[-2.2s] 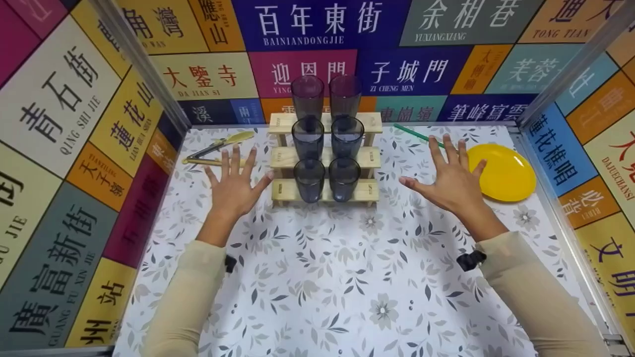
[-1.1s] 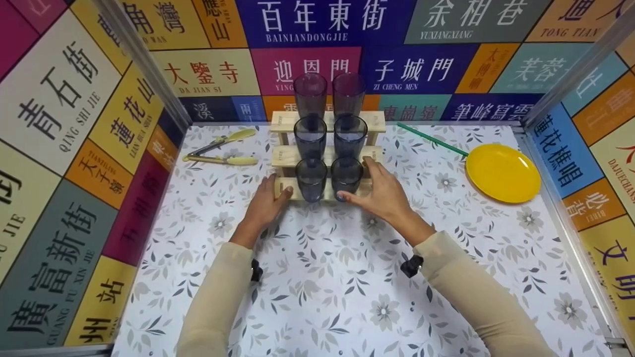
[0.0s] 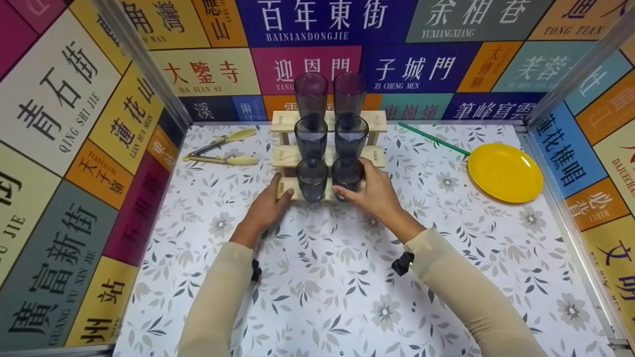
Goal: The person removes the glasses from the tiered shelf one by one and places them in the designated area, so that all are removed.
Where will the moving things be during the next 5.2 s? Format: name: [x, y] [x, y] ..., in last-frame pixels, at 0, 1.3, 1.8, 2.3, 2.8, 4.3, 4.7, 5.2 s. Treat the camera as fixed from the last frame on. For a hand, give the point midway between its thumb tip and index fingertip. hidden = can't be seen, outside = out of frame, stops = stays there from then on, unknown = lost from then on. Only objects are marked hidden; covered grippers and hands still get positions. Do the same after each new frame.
blue-gray drinking glass: [347, 178] [365, 180] [398, 182] [411, 177] [414, 171] stops
right hand: [349, 170] [364, 171] [398, 172] [415, 165] [419, 159] [420, 156] [421, 154] [417, 151]

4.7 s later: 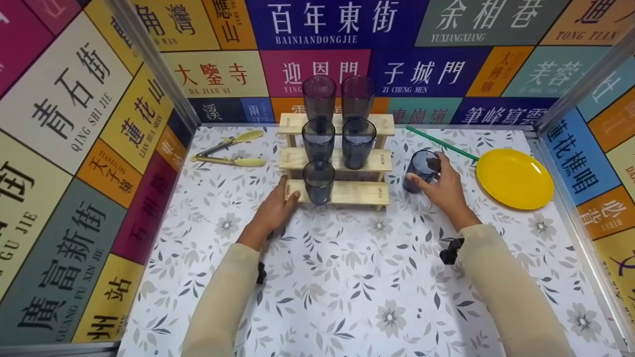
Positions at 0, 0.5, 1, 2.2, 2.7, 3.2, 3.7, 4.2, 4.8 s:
blue-gray drinking glass: [319, 182] [319, 182] [319, 182] [319, 182] [319, 181] [319, 181] [320, 181] [327, 179] [340, 177]
right hand: [429, 158] [425, 155] [400, 159] [337, 179] [323, 174] [320, 171] [321, 170] [328, 168] [341, 167]

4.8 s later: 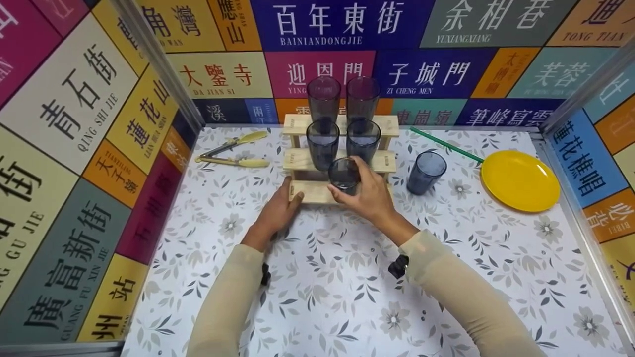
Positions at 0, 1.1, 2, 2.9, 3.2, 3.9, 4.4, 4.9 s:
blue-gray drinking glass: [344, 178] [388, 186] [428, 194] [460, 181] [459, 179] [457, 173] stops
right hand: [346, 168] [389, 176] [430, 183] [468, 168] [468, 164] [464, 161] [464, 159] [468, 156]

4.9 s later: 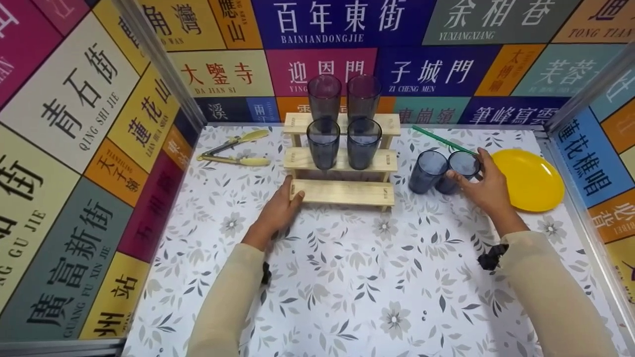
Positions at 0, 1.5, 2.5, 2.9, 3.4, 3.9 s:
right hand: [470, 155] [398, 136] [375, 130] [365, 130] stops

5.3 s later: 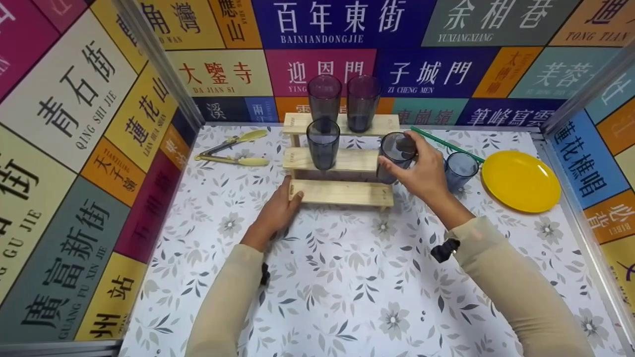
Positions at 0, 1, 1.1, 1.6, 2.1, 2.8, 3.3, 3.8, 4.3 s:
blue-gray drinking glass: [394, 158] [419, 177] [420, 181] [423, 188] [428, 197] stops
right hand: [398, 142] [420, 165] [420, 168] [425, 176] [430, 185] [434, 186] [435, 186] [437, 184] [442, 171]

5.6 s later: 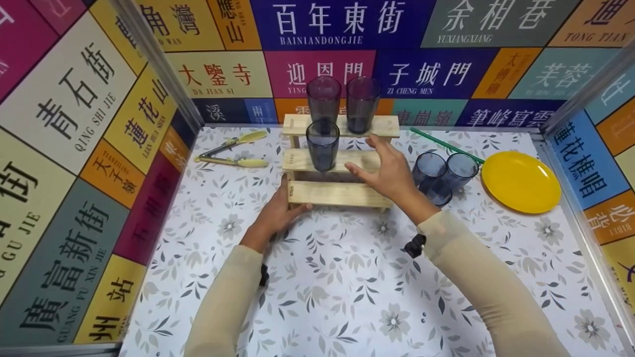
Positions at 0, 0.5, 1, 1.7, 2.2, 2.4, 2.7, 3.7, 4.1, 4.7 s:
blue-gray drinking glass: [322, 145] [322, 145] [323, 144] [323, 145] [328, 145] [330, 145] [337, 148] [371, 153] [389, 155] [413, 160]
right hand: [363, 146] [337, 136] [325, 131] [323, 132] [328, 131] [332, 130] [339, 134] [372, 142] [390, 143] [415, 149]

